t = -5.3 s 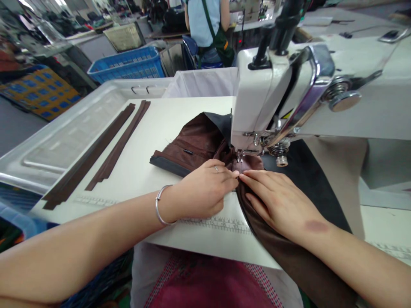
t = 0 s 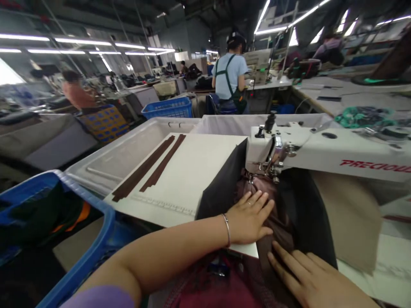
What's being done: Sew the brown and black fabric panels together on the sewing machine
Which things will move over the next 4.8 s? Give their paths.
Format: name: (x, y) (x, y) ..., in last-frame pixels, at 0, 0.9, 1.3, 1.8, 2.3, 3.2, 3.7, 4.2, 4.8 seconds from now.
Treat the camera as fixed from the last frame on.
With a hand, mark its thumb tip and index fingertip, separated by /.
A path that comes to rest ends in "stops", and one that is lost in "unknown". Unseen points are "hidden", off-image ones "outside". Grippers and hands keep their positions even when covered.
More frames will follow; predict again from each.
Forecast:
brown and black fabric panel assembly: (266, 201) (261, 197) (260, 202) (250, 182) (262, 201) (268, 200) (270, 206) (269, 208) (267, 204)
left hand: (274, 227)/(273, 201) (219, 232)/(228, 223) (261, 276)/(247, 258) (251, 206)/(250, 208) (253, 209)/(253, 204) (253, 214)/(260, 204) (241, 212)/(242, 214) (250, 193)/(245, 202) (250, 221)/(254, 212)

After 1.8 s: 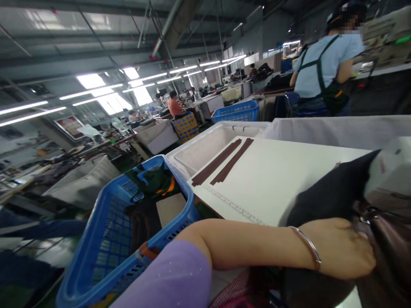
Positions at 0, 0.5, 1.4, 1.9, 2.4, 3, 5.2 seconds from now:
brown and black fabric panel assembly: (366, 218) (391, 257) outside outside outside outside hidden
left hand: (369, 255)/(360, 257) (369, 261)/(368, 253) (370, 269)/(389, 261) (343, 255)/(344, 259) (370, 235)/(354, 244) (361, 275)/(369, 266) unknown

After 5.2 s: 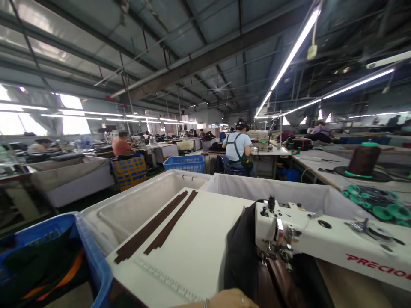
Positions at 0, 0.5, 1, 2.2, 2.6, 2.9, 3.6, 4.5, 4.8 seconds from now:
brown and black fabric panel assembly: hidden hidden (289, 297) (286, 300) (282, 291) (281, 287) (276, 274) stops

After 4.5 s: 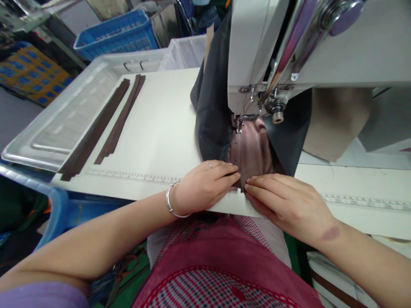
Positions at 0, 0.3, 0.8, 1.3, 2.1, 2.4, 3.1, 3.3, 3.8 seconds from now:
brown and black fabric panel assembly: (247, 137) (248, 138) (246, 127) (238, 124) (231, 122) (228, 116) (221, 97) (220, 91) (219, 84)
left hand: (233, 187)/(242, 177) (235, 187)/(244, 179) (239, 195)/(247, 180) (237, 176)/(245, 165) (232, 169)/(239, 167) (233, 171)/(239, 169) (228, 155)/(238, 154) (229, 150)/(238, 147) (229, 136)/(237, 136)
right hand: (258, 198)/(247, 189) (257, 198)/(244, 189) (252, 202)/(243, 191) (248, 186)/(238, 175) (253, 183)/(243, 173) (253, 185)/(243, 173) (251, 166)/(241, 156) (250, 160)/(241, 149) (249, 150)/(241, 136)

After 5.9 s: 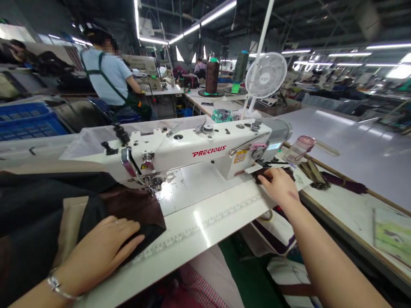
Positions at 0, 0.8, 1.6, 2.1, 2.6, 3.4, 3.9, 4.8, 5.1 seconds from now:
brown and black fabric panel assembly: (67, 218) (25, 241) (25, 241) (79, 208) (81, 208) (83, 206) (84, 207) (86, 203) (82, 207)
short narrow brown fabric strip: (262, 175) (156, 244) (141, 210) (150, 200) (148, 198) (151, 200) (151, 200) (152, 196) (153, 196)
left hand: (142, 237)/(140, 236) (150, 228)/(165, 222) (137, 216)/(145, 216) (147, 205)/(150, 204) (149, 202)/(150, 202) (148, 203)/(152, 204) (149, 203)/(152, 204) (148, 199)/(153, 200) (150, 203)/(155, 203)
right hand: (262, 176)/(264, 176) (177, 285)/(164, 285) (157, 247)/(150, 244) (161, 220)/(148, 218) (159, 216)/(149, 215) (165, 206)/(157, 200) stops

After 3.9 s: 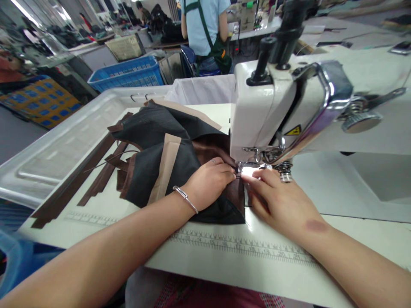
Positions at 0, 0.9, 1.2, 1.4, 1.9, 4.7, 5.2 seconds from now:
brown and black fabric panel assembly: (181, 160) (182, 156) (178, 159) (176, 166) (121, 188) hidden hidden
left hand: (234, 178)/(236, 180) (232, 172)/(236, 175) (233, 177)/(237, 178) (209, 153)/(219, 151) (53, 180)/(50, 188) unknown
right hand: (255, 192)/(244, 178) (253, 192)/(243, 177) (254, 191)/(244, 178) (252, 191)/(243, 179) (231, 229)/(215, 201) unknown

